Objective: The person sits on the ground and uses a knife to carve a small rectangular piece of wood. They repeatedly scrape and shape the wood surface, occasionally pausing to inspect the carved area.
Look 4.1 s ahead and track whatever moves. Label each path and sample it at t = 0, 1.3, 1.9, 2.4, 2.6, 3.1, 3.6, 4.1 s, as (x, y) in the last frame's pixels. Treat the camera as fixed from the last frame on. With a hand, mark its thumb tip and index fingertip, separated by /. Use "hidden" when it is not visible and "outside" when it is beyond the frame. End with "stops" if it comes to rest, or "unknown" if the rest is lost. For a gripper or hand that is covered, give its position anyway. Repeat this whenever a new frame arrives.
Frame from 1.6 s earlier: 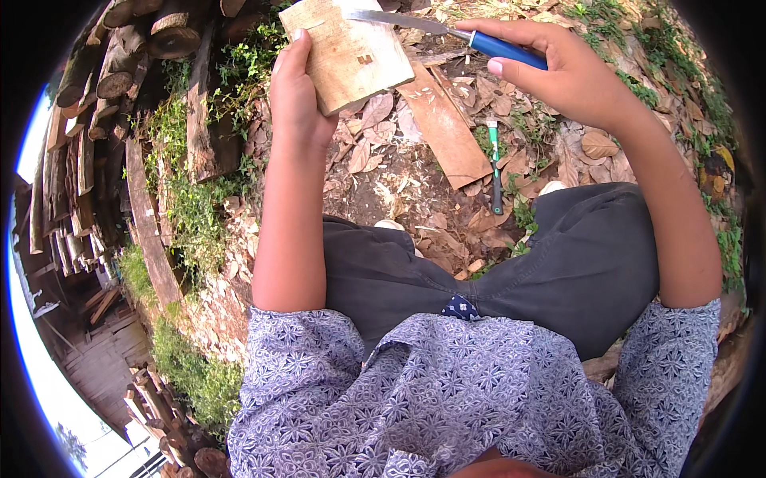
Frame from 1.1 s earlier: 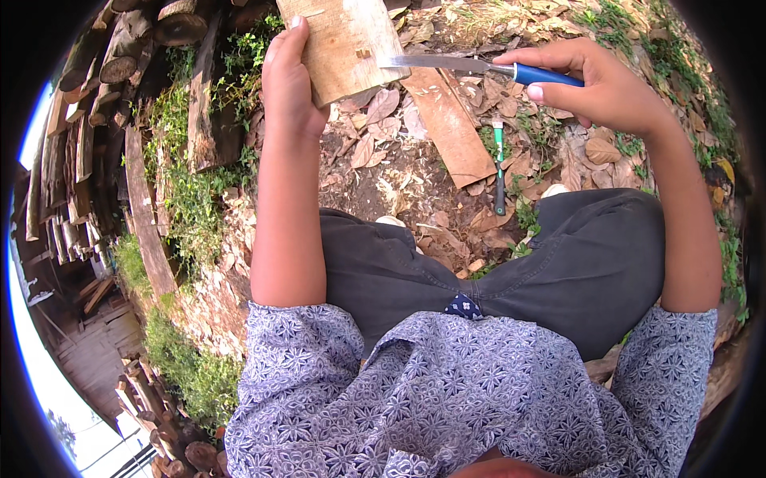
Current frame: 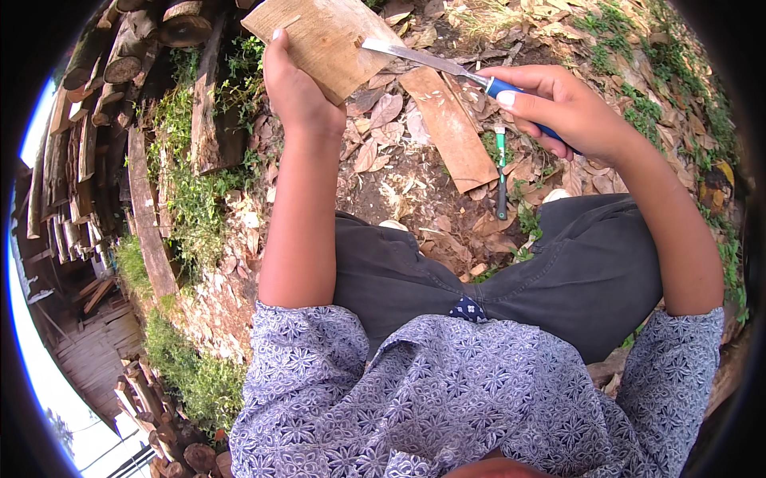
small rectangular piece of wood: (323, 38) (439, 128) stops
blue-handled knife: (481, 81) (484, 147) (473, 162) (470, 162) (469, 163) (466, 118) (472, 158) (468, 158)
left hand: (281, 33)/(300, 18) (446, 154)/(415, 130) (456, 149)/(416, 130) stops
right hand: (506, 102)/(479, 80) (499, 159)/(491, 153) (480, 172)/(479, 161) (477, 173)/(475, 162) (472, 176)/(473, 163) (470, 126)/(472, 114) (477, 170)/(476, 159) (471, 170)/(471, 160)

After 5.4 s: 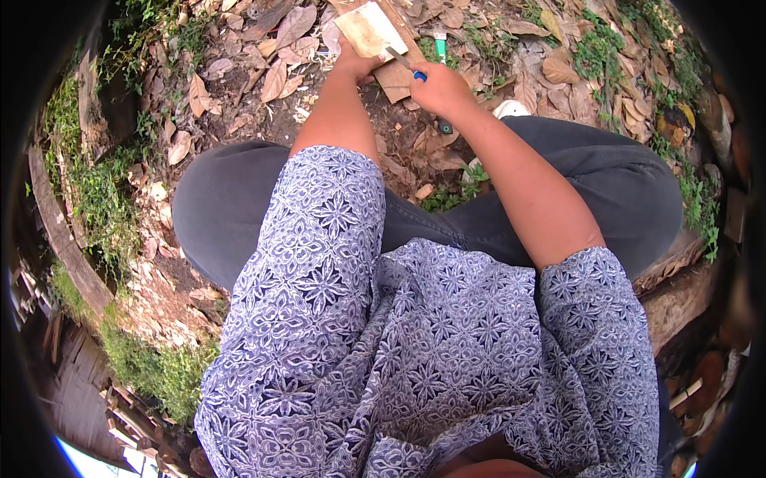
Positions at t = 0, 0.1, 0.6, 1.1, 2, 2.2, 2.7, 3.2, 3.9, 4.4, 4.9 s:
blue-handled knife: (410, 68) (412, 67) (400, 73) (413, 65) (408, 41) (400, 44) (406, 65) (395, 67) (410, 64) (411, 63) (398, 66)
left hand: (385, 59)/(347, 38) (386, 58)/(349, 37) (380, 57)/(344, 38) (382, 57)/(345, 36) (385, 57)/(346, 36) (384, 58)/(347, 37) (383, 56)/(348, 36) (380, 59)/(345, 39) (393, 57)/(338, 39) (398, 54)/(339, 42) (403, 60)/(339, 47)
right hand: (419, 84)/(412, 69) (419, 84)/(412, 67) (404, 84)/(403, 71) (418, 75)/(416, 63) (411, 55)/(413, 40) (406, 53)/(407, 40) (410, 78)/(407, 65) (401, 70)/(403, 57) (415, 78)/(414, 63) (414, 79)/(414, 64) (399, 78)/(403, 61)

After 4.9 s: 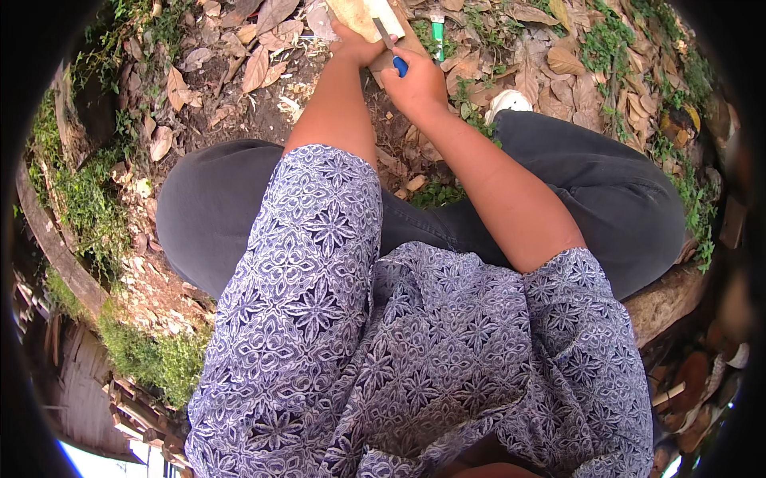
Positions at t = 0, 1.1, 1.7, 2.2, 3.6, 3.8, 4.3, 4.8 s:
blue-handled knife: (393, 51) (400, 40) (404, 44) (405, 49) (400, 38) stops
right hand: (393, 65)/(399, 45) (405, 55)/(404, 37) (411, 60)/(411, 44) (410, 64)/(409, 48) (408, 53)/(405, 39) (404, 52)/(402, 38) stops

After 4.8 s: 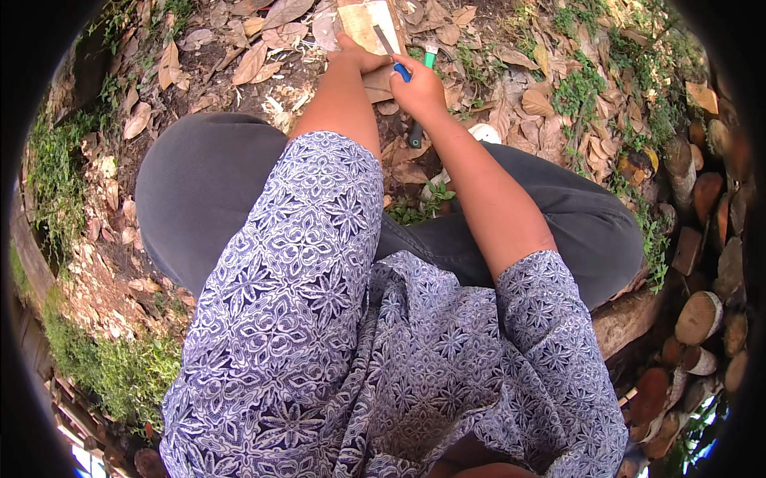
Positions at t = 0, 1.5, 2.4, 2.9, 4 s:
blue-handled knife: (394, 60) (415, 42) (394, 53) (418, 48) (400, 46)
right hand: (393, 74)/(395, 58) (412, 51)/(417, 38) (391, 66)/(395, 51) (410, 57)/(415, 45) (399, 58)/(401, 44)

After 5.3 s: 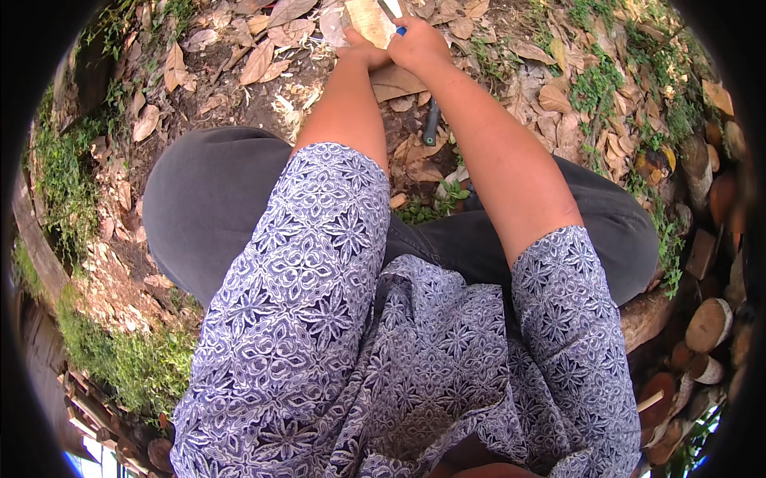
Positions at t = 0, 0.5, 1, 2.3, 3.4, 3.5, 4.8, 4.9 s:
blue-handled knife: (396, 24) (396, 12) (405, 23) (400, 9) (395, 16) (399, 24) (402, 39) (402, 40)
right hand: (394, 39)/(397, 24) (396, 24)/(399, 12) (406, 38)/(402, 22) (400, 24)/(398, 10) (397, 27)/(395, 15) (401, 35)/(399, 20) (405, 52)/(404, 37) (405, 53)/(404, 37)

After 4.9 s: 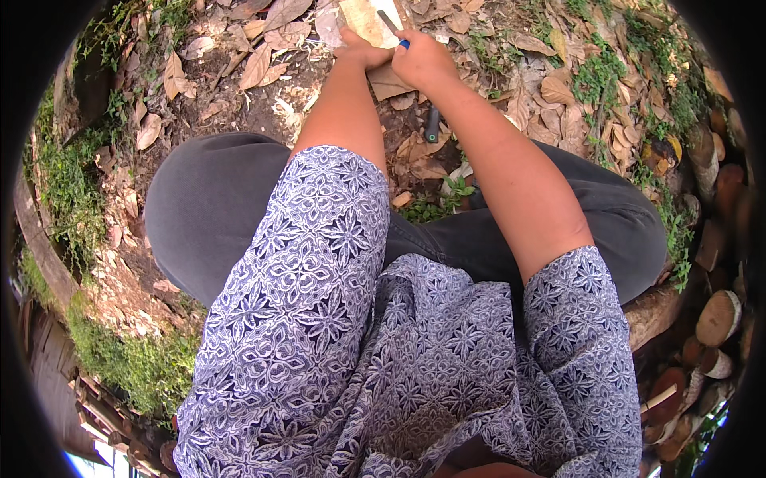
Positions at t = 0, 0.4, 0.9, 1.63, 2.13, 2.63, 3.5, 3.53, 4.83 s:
blue-handled knife: (399, 37) (392, 30) (401, 43) (394, 40) (394, 10) (399, 31) (391, 19) (392, 14) (407, 41)
right hand: (402, 50)/(401, 34) (393, 38)/(393, 23) (401, 54)/(401, 39) (393, 52)/(395, 37) (390, 25)/(390, 13) (398, 45)/(400, 30) (389, 34)/(389, 19) (388, 30)/(388, 16) (407, 56)/(405, 39)

